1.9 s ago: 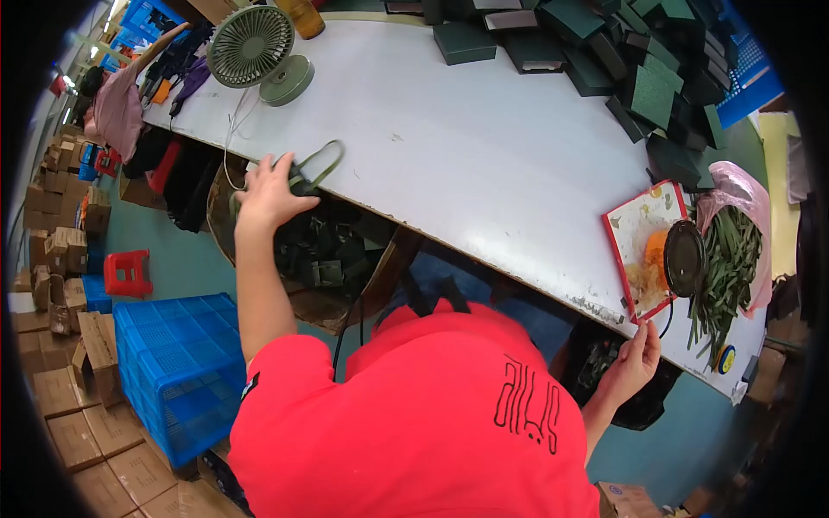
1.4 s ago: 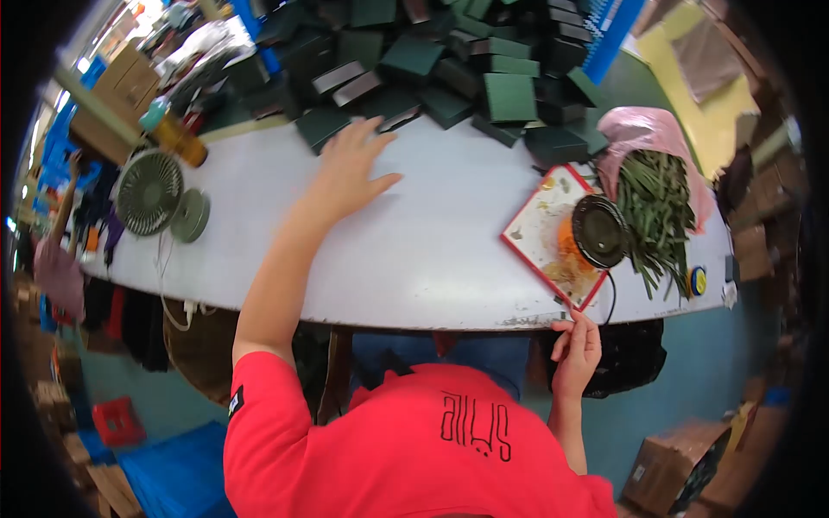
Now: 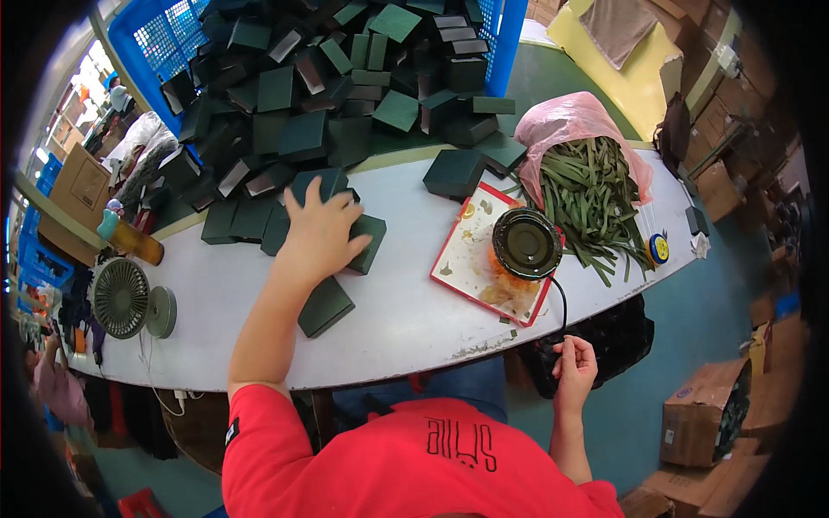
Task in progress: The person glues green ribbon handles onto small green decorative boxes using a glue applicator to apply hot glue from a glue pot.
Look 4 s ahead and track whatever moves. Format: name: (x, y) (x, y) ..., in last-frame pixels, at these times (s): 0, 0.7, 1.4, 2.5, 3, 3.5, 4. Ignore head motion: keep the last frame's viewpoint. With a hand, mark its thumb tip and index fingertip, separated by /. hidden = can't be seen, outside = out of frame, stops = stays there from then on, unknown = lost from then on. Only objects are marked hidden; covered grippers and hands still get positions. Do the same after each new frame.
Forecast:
small green textured box: (453, 174) (435, 162) (387, 307) stops
left hand: (361, 241)/(357, 210) (445, 189)/(439, 143) (511, 379)/(519, 364) (518, 376)/(517, 368) (506, 377)/(503, 370) (510, 387)/(504, 384) (507, 391)/(510, 382)
right hand: (568, 340)/(566, 338) (581, 337)/(579, 329) (512, 370)/(549, 356) (521, 372)/(544, 351) (516, 373)/(530, 356) (515, 387)/(520, 365) (637, 305)/(629, 321)

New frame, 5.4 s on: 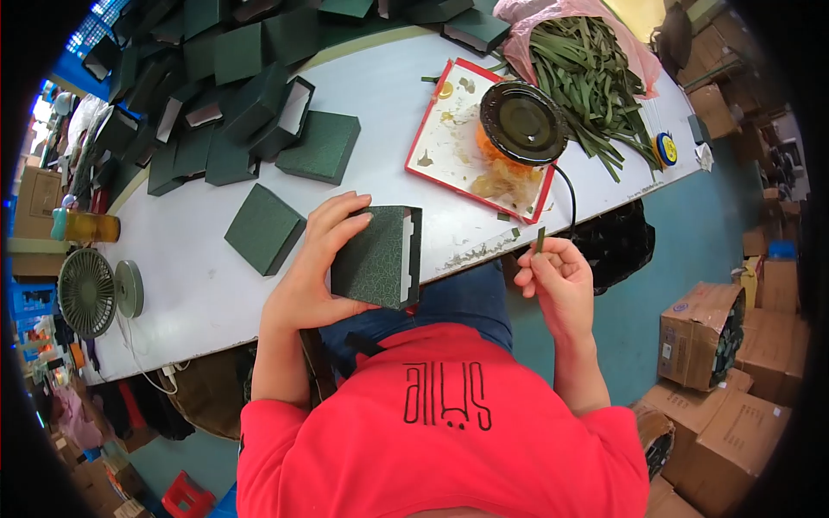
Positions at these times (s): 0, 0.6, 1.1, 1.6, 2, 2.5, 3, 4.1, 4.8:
small green textured box: (376, 256) (390, 234) (390, 234) (388, 233) (403, 252) (407, 256) (399, 244) (371, 251) (417, 251)
green ribbon strip: (540, 242) (536, 207) (530, 213) (537, 215) (440, 277) (443, 271) (446, 264) (485, 241) (494, 235)
left hand: (379, 301)/(373, 220) (403, 275)/(394, 196) (403, 275)/(393, 196) (398, 275)/(391, 196) (413, 300)/(415, 203) (413, 303)/(424, 212) (413, 285)/(407, 201) (385, 298)/(366, 208) (425, 301)/(425, 213)
right hand: (535, 257)/(533, 246) (558, 180)/(551, 183) (551, 165)/(546, 175) (559, 183)/(555, 192) (443, 275)/(447, 286) (429, 286)/(443, 295) (471, 261)/(467, 273) (563, 207)/(550, 199) (551, 167)/(539, 178)

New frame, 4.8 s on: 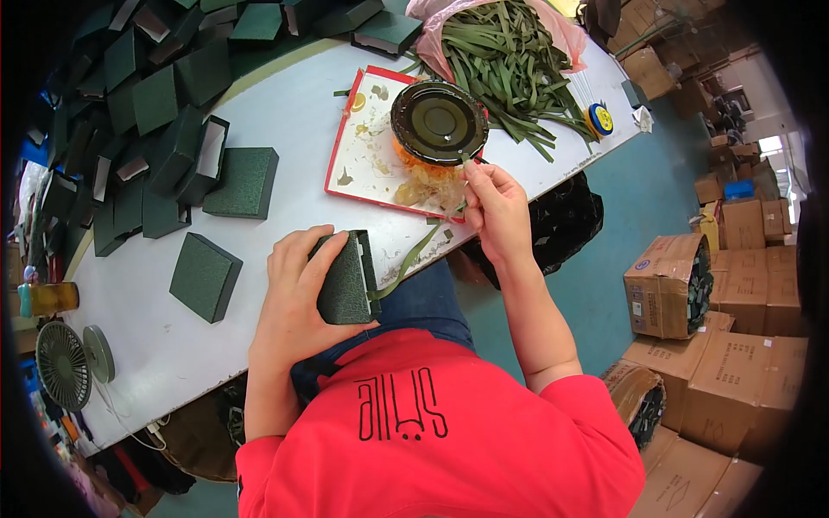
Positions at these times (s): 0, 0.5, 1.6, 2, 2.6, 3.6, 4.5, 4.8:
small green textured box: (345, 277) (340, 276) (361, 300) (355, 297) (289, 272) (279, 275) stops
green ribbon strip: (421, 245) (423, 252) (401, 312) (408, 303) (355, 212) (330, 195) stops
left hand: (365, 322)/(344, 238) (362, 320)/(336, 236) (364, 341)/(362, 251) (365, 340)/(353, 244) (302, 287)/(274, 230) (494, 274)/(484, 277) (515, 266)/(504, 270) (502, 238)/(489, 252)
right hand: (471, 164)/(461, 177) (475, 174)/(467, 184) (383, 273)/(394, 288) (385, 265)/(381, 274) (549, 160)/(525, 166) (491, 265)/(486, 229) (488, 299)/(480, 275) (552, 292)/(531, 283)

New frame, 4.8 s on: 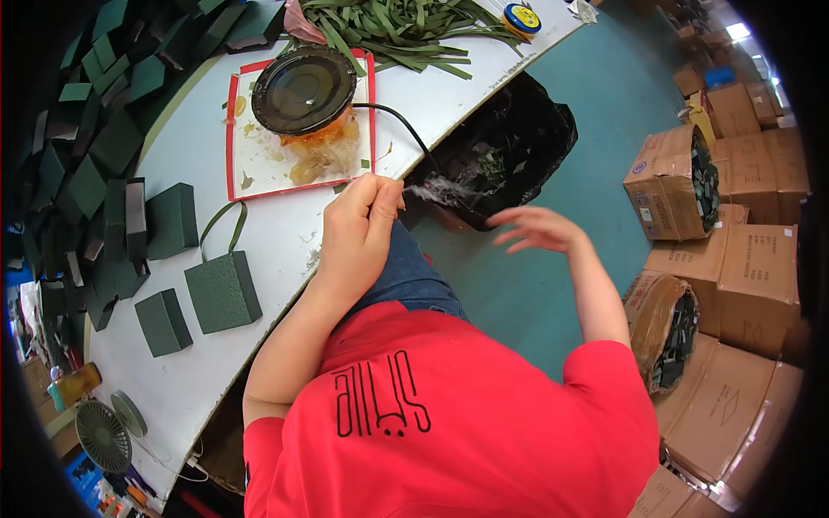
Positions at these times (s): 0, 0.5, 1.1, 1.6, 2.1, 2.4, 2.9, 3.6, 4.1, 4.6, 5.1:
small green textured box: (223, 291) (223, 291) (223, 291) (223, 291) (219, 304) (225, 316) (178, 295) (308, 336) (319, 328) (234, 287) (235, 286)
green ribbon strip: (241, 201) (241, 201) (241, 201) (241, 201) (200, 213) (206, 220) (229, 261) (285, 339) (299, 328) (251, 297) (252, 294)
green ribbon strip: hidden hidden hidden hidden hidden hidden (442, 111) (324, 235) (299, 238) (353, 160) (355, 174)
left hand: (394, 184)/(393, 204) (466, 212)/(474, 187) (450, 208)/(450, 198) (268, 258)/(253, 231) (248, 319)/(195, 275) (224, 329)/(181, 293) (201, 303)/(180, 322) (310, 408)/(303, 270) (316, 399)/(316, 267) (255, 311)/(209, 248) (256, 309)/(209, 248)
right hand: (518, 222)/(495, 218) (626, 206)/(625, 209) (638, 136)/(580, 95) (456, 165)/(468, 163) (437, 56)/(429, 30) (439, 47)/(442, 42) (444, 106)/(446, 102) (348, 273)/(343, 262) (311, 240)/(300, 244) (347, 124)/(348, 130) (339, 115)/(345, 127)

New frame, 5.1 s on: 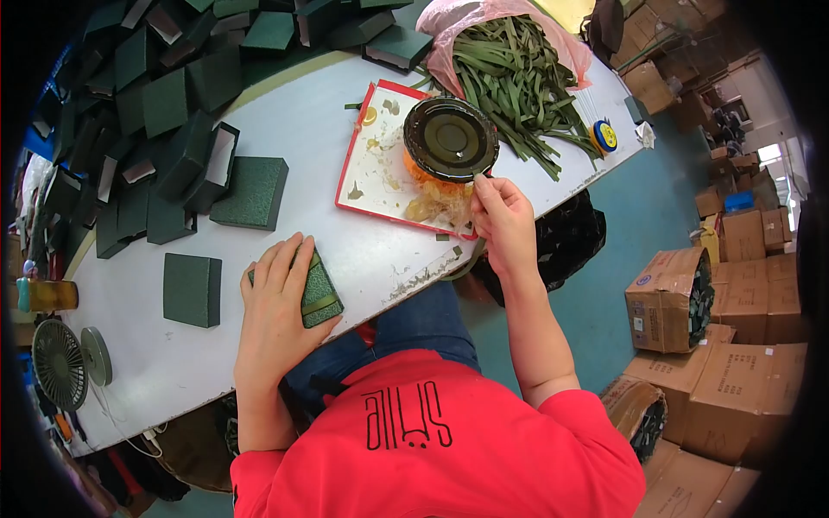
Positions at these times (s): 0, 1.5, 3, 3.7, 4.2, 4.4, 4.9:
small green textured box: (306, 287) (360, 307) (318, 299) (344, 298) (345, 304) (351, 311) (355, 318)
green ribbon strip: (319, 302) (354, 337) (310, 328) (338, 327) (340, 337) (345, 344) (349, 351)
green ribbon strip: (474, 233) (394, 323) (424, 267) (428, 259) (406, 318) (427, 342) (435, 347)
left hand: (326, 319)/(309, 241) (358, 339)/(370, 267) (334, 336)/(317, 255) (354, 339)/(351, 254) (358, 346)/(345, 250) (364, 351)/(354, 257) (363, 355)/(364, 266)
right hand: (481, 178)/(479, 190) (377, 324)/(398, 332) (500, 213)/(483, 209) (475, 178)/(468, 193) (431, 255)/(430, 264) (395, 282)/(401, 290) (381, 290)/(395, 300)

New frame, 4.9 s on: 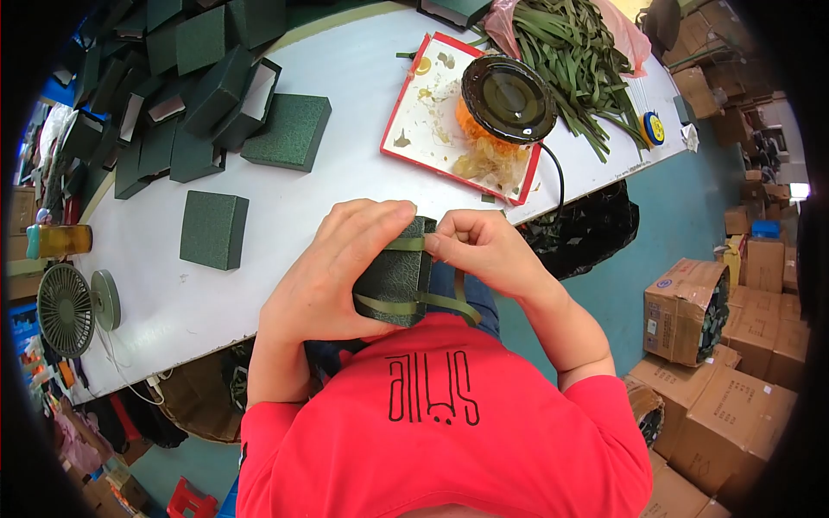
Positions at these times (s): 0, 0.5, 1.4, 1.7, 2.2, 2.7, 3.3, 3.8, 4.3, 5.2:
small green textured box: (391, 271) (386, 259) (377, 258) (290, 267) (161, 313) stops
small green textured box: (214, 229) (214, 229) (214, 229) (214, 229) (214, 229) (227, 230) (241, 207) (309, 209) (471, 309) (465, 327)
green ribbon strip: (381, 306) (374, 295) (361, 293) (267, 299) (154, 238) (178, 248) stops
green ribbon strip: (470, 312) (455, 260) (455, 237) (363, 264) (160, 238) (185, 248) stops
green ribbon strip: hidden hidden hidden hidden hidden hidden hidden (592, 154) (524, 288) (456, 268)
left hand: (395, 311)/(414, 212) (390, 303)/(398, 203) (381, 301)/(389, 202) (321, 320)/(266, 218) (167, 287)/(128, 277) (257, 253)/(220, 199) (286, 222)/(242, 181) (339, 239)/(283, 169) (419, 319)/(505, 253) (450, 386)/(498, 279)
right hand: (424, 243)/(437, 257) (484, 194)/(466, 184) (544, 188)/(538, 184) (603, 152)/(607, 147) (613, 112)/(613, 118) (602, 99)/(600, 98) (627, 106)/(631, 99) (625, 173)/(630, 159) (519, 288)/(524, 274) (581, 218)/(569, 226)

